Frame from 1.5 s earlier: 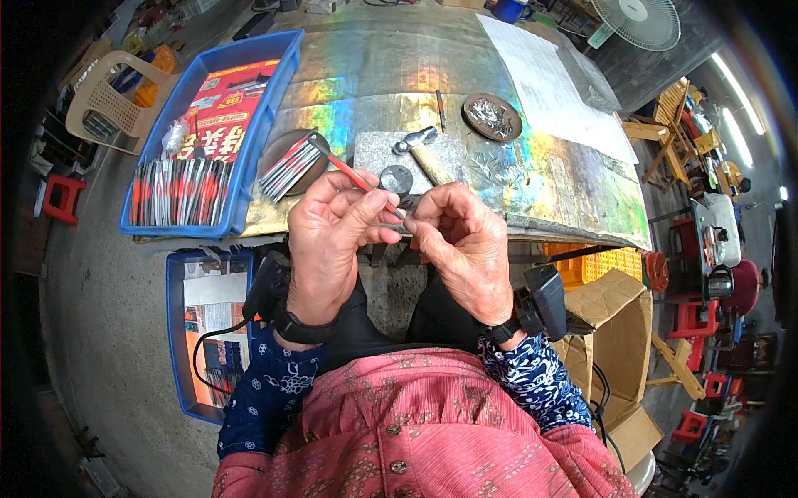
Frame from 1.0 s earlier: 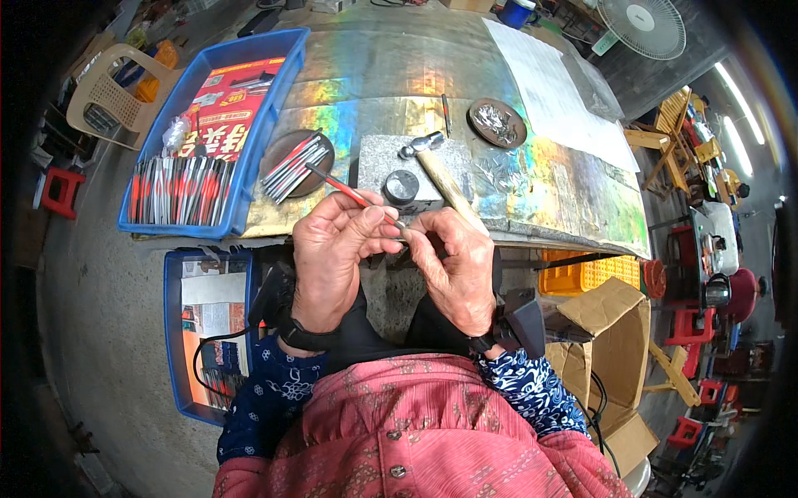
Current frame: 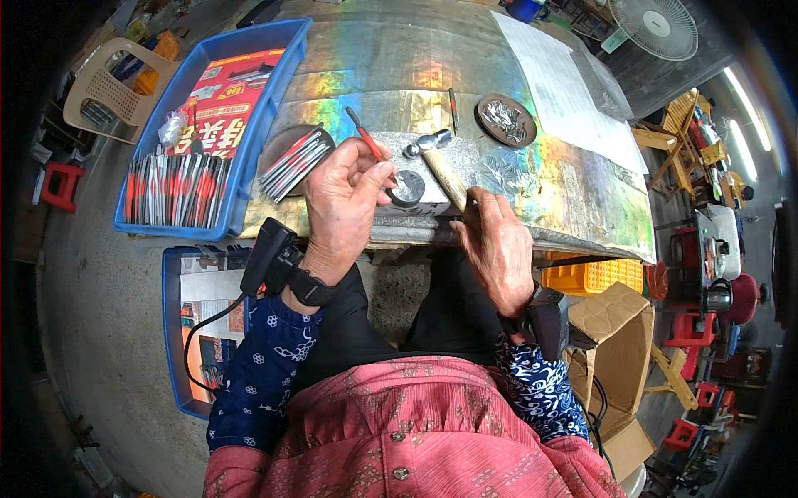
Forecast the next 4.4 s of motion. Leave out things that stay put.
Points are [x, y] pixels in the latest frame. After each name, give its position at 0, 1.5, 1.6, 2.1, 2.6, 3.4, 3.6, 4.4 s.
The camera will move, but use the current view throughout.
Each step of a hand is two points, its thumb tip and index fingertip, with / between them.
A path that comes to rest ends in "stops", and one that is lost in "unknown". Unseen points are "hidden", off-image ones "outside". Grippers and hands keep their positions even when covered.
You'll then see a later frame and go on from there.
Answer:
ball-peen hammer with wooden handle: [446, 178] [611, 132] [630, 130] [505, 142] [514, 150] [469, 188] [459, 186] [455, 186]
slim red and black pen-like tool: [372, 146] [416, 167] [417, 166] [415, 168] [415, 169] [288, 143] hidden hidden
left hand: [388, 162]/[388, 153] [410, 178]/[406, 163] [411, 179]/[407, 163] [409, 181]/[404, 167] [408, 179]/[405, 166] [303, 162]/[302, 152] [277, 175]/[276, 160] [299, 167]/[297, 150]
right hand: [460, 222]/[474, 196] [616, 252]/[619, 199] [637, 262]/[642, 198] [555, 226]/[556, 191] [556, 230]/[551, 206] [493, 219]/[500, 192] [479, 223]/[489, 191] [466, 225]/[481, 189]

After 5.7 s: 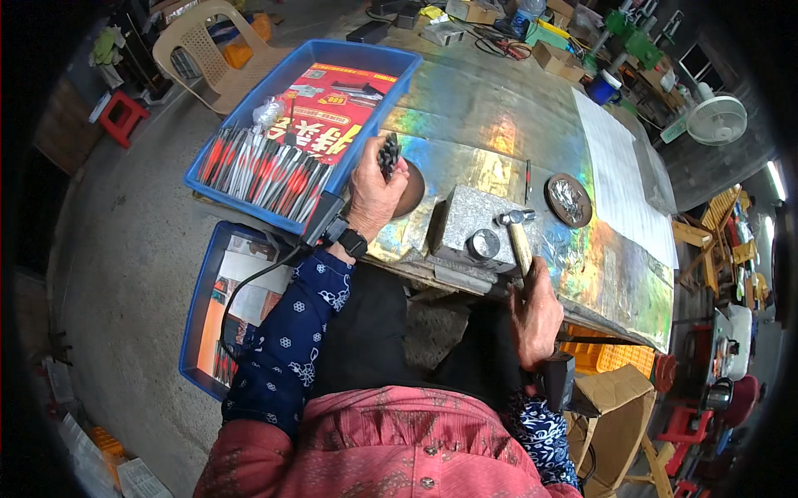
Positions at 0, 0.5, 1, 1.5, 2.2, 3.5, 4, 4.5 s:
bundle of red and grey pen-like tools: [390, 157] [389, 162] [187, 169] [215, 336] [235, 353] [235, 354] hidden hidden
left hand: [399, 167]/[396, 145] [408, 162]/[401, 158] [209, 162]/[201, 157] [221, 337]/[212, 328] [244, 365]/[234, 355] [226, 361]/[227, 357] [235, 349]/[238, 343] [209, 280]/[210, 271]
right hand: [516, 288]/[538, 258] [516, 285]/[539, 255] [528, 274]/[546, 246] [537, 269]/[553, 240] [534, 263]/[546, 235] [535, 263]/[549, 236] [537, 265]/[550, 237] [527, 282]/[543, 248]

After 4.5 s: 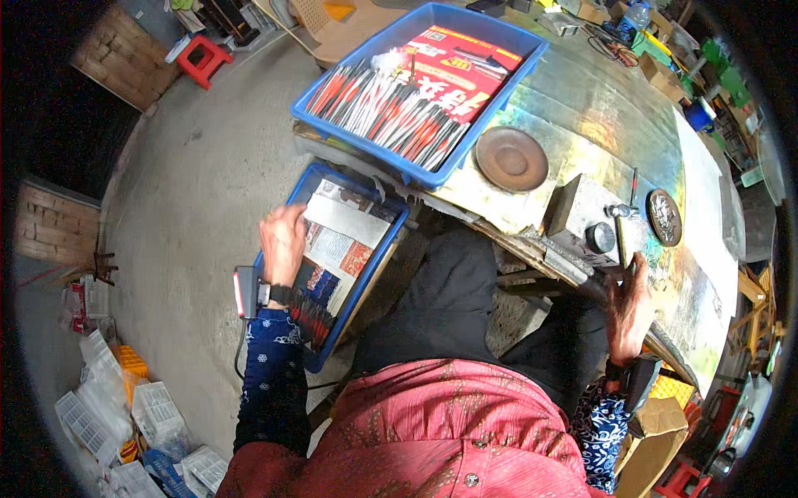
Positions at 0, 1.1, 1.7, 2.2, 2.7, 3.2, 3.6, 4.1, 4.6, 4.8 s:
ball-peen hammer with wooden handle: [627, 239] [634, 245] [645, 255] stops
slim red and black pen-like tool: hidden hidden hidden [362, 69] [565, 173] [579, 194] [581, 199] [575, 214] [572, 220] [568, 227]
tiny metal clip: hidden hidden hidden hidden hidden hidden [614, 271] [592, 265] [590, 267] [586, 271]
left hand: [298, 217]/[300, 208] [384, 79]/[387, 70] [353, 94]/[352, 86] [369, 75]/[369, 66] [570, 168]/[573, 156] [579, 205]/[581, 192] [588, 216]/[589, 206] [585, 233]/[587, 223] [583, 238]/[585, 231] [575, 240]/[579, 231]
right hand: [615, 285]/[636, 256] [618, 286]/[636, 269] [640, 284]/[646, 277] [636, 274]/[639, 275] [638, 278]/[646, 278] [647, 279]/[648, 278] [617, 277]/[617, 271] [596, 276]/[604, 270] [593, 280]/[601, 276] [589, 280]/[594, 278]

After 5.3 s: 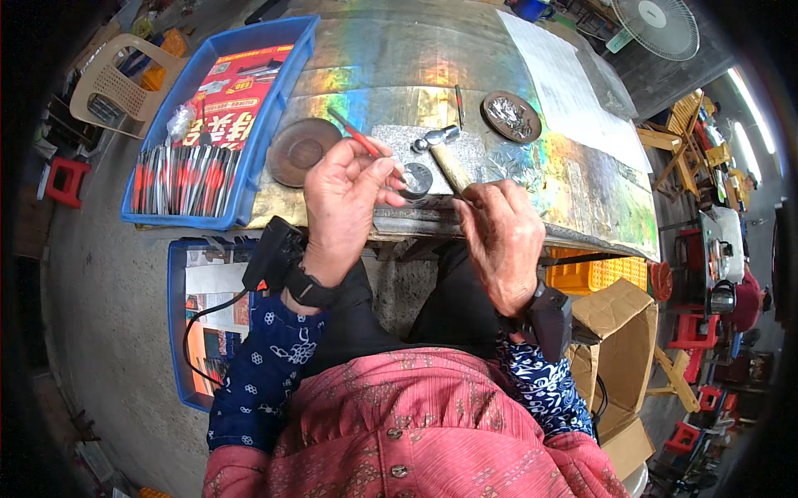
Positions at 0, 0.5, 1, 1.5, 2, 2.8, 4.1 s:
ball-peen hammer with wooden handle: [454, 172] [455, 173] [455, 172] [476, 147] [489, 104] [494, 71] [468, 169]
slim red and black pen-like tool: [365, 143] [384, 141] [398, 148] [414, 141] [417, 142] [415, 143] [312, 149]
left hand: [388, 159]/[389, 148] [397, 156]/[398, 147] [404, 162]/[403, 154] [410, 151]/[408, 140] [410, 152]/[409, 140] [409, 152]/[409, 141] [302, 161]/[301, 161]
right hand: [459, 206]/[468, 193] [466, 217]/[477, 188] [466, 216]/[477, 186] [497, 192]/[504, 171] [537, 187]/[548, 152] [567, 171]/[565, 126] [488, 214]/[494, 176]

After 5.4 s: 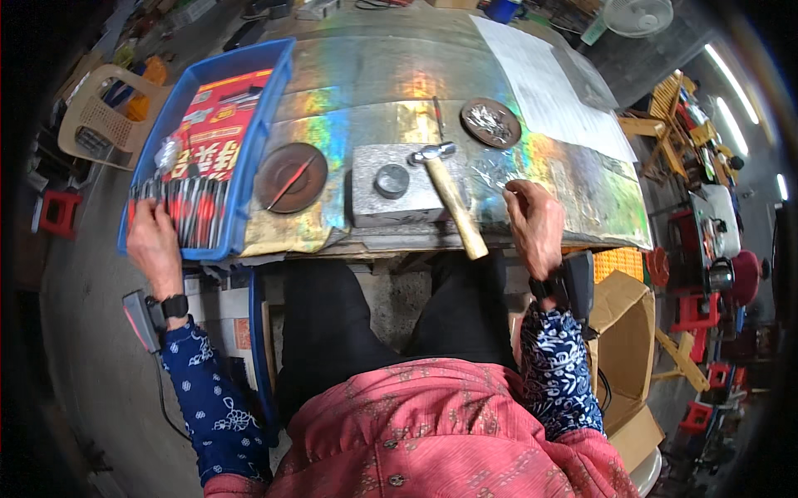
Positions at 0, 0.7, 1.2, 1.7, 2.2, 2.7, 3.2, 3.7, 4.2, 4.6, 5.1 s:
ball-peen hammer with wooden handle: [454, 203] [454, 203] [454, 203] [454, 203] [454, 203] [454, 203] [454, 203] [440, 184] [442, 183] [443, 183] [492, 138]
slim red and black pen-like tool: hidden [312, 160] [351, 162] [353, 164] [358, 196] [355, 201] [352, 204] [352, 146] [362, 143] [382, 155] [398, 161]
tiny metal clip: hidden hidden hidden hidden [405, 244] [403, 236] [399, 232] [380, 181] hidden hidden hidden
left hand: [158, 202]/[153, 200] [323, 166]/[326, 159] [361, 174]/[361, 163] [368, 183]/[367, 167] [370, 209]/[377, 192] [372, 215]/[377, 196] [365, 213]/[372, 201] [367, 160]/[370, 149] [376, 160]/[379, 150] [386, 167]/[385, 158] [392, 172]/[390, 161]
right hand: [507, 193]/[510, 187] [479, 183]/[482, 181] [478, 184]/[484, 174] [473, 194]/[473, 189] [419, 243]/[416, 232] [415, 245]/[419, 235] [406, 240]/[412, 235] [453, 227]/[460, 197] [452, 233]/[460, 192] [465, 228]/[466, 191] [514, 198]/[523, 162]

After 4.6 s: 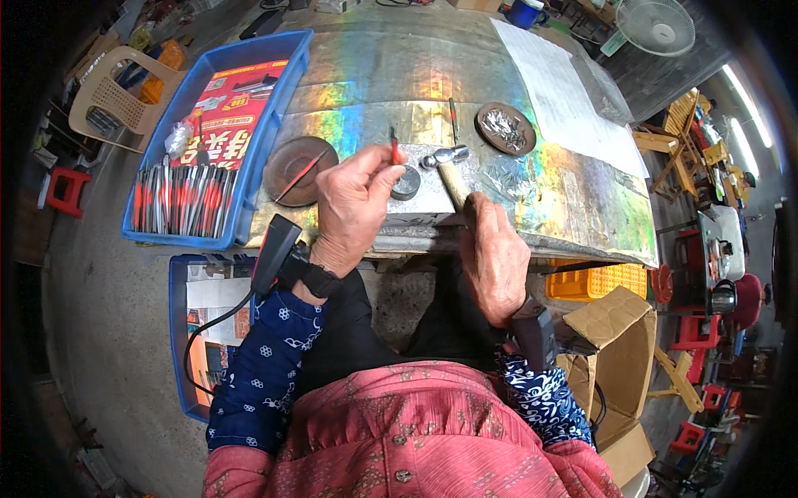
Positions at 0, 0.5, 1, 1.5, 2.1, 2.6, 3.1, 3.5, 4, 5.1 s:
ball-peen hammer with wooden handle: [455, 187] [508, 147] [602, 103] [677, 94] [497, 168] [466, 187] [454, 188] [456, 191] [459, 209] [459, 209]
slim red and black pen-like tool: [395, 154] [410, 161] [409, 161] [408, 162] [392, 136] [276, 175] [289, 178] [300, 180] stops
left hand: [399, 167]/[399, 158] [405, 172]/[404, 161] [403, 171]/[405, 160] [403, 171]/[405, 160] [393, 156]/[396, 148] [293, 183]/[291, 172] [297, 183]/[299, 177] [172, 199]/[166, 197] [166, 203]/[158, 203] [252, 175]/[255, 162]
right hand: [473, 233]/[477, 196] [526, 209]/[538, 173] [563, 196]/[584, 139] [607, 186]/[623, 122] [518, 208]/[523, 178] [492, 227]/[491, 193] [466, 235]/[479, 197] [467, 233]/[480, 198] [494, 215]/[502, 203] [486, 176]/[490, 175]

